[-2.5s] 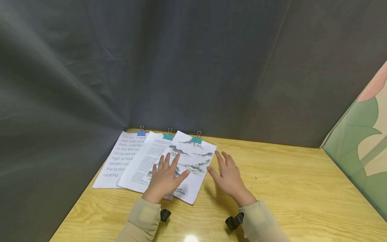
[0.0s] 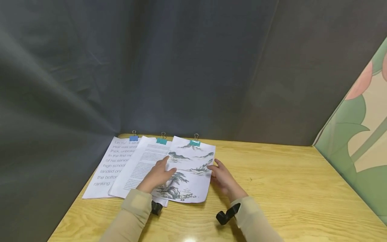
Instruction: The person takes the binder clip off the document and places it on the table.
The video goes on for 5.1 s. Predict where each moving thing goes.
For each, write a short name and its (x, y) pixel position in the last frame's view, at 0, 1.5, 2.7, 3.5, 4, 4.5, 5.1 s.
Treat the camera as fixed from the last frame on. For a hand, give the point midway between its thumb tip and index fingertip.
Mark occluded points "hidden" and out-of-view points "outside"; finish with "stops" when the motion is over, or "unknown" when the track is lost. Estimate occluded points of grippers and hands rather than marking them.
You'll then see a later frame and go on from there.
paper stack with landscape painting: (187, 169) (216, 175) (232, 186) (236, 187) (239, 188) (241, 192) (242, 192)
teal binder clip: (195, 143) (213, 146) (227, 152) (229, 153) (233, 153) (237, 154) (237, 154)
left hand: (175, 162) (196, 164) (210, 154) (214, 156) (217, 158) (222, 161) (221, 162)
right hand: (217, 163) (244, 173) (262, 183) (266, 184) (261, 172) (249, 159) (247, 146)

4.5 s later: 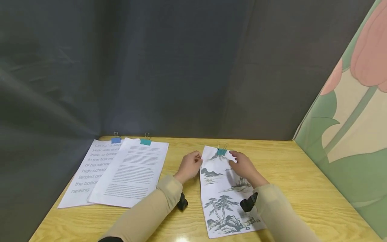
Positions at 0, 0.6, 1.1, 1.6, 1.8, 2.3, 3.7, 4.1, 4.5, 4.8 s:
paper stack with landscape painting: (226, 190) (227, 190) (225, 187) (224, 190) (226, 190) (226, 192) (230, 193) (232, 193) (235, 192) (239, 192)
teal binder clip: (221, 152) (221, 151) (222, 151) (224, 152) (225, 152) (227, 153) (230, 144) (238, 145) (253, 149) (263, 155)
right hand: (234, 156) (231, 143) (232, 147) (233, 143) (232, 144) (233, 147) (240, 137) (249, 138) (265, 142) (274, 148)

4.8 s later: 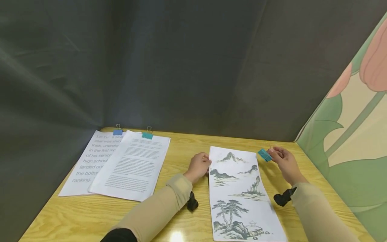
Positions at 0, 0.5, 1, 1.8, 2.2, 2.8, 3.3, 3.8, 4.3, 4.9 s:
paper stack with landscape painting: (240, 190) (244, 188) (250, 189) (254, 187) (256, 188) (256, 189) (253, 192) stops
teal binder clip: (265, 155) (274, 163) (278, 168) (280, 172) stops
left hand: (215, 160) (220, 159) (223, 160) (228, 159) (229, 159) (230, 158) (215, 151) (192, 144) (175, 142) (153, 143)
right hand: (276, 148) (286, 157) (290, 162) (290, 164) (290, 165) (290, 165) (297, 156) (259, 143) (228, 144) (194, 152)

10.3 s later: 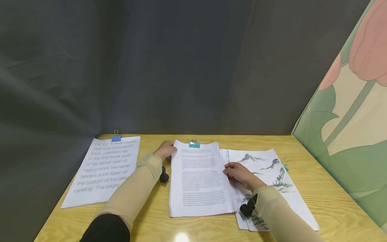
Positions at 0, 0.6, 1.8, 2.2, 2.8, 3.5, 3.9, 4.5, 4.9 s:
teal binder clip: (194, 145) (189, 143) (192, 143) (193, 143) (194, 143) (194, 143) (194, 144) (197, 134) (209, 130)
right hand: (227, 171) (223, 164) (204, 137) (200, 132) (197, 135) (197, 137) (198, 138) (204, 128) (217, 125)

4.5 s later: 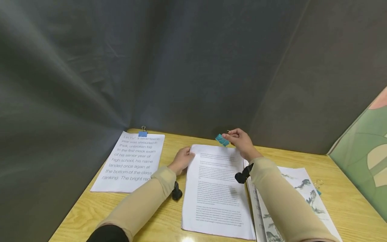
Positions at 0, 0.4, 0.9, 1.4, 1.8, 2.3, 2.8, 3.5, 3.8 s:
teal binder clip: (223, 140) (235, 138) (239, 144) (238, 149) (236, 152) (234, 153) stops
left hand: (199, 151) (199, 151) (197, 152) (197, 154) (197, 155) (196, 155) (195, 155) (188, 151) (176, 144)
right hand: (230, 135) (244, 133) (247, 138) (245, 142) (242, 145) (240, 146) (240, 146) (248, 146) (245, 144)

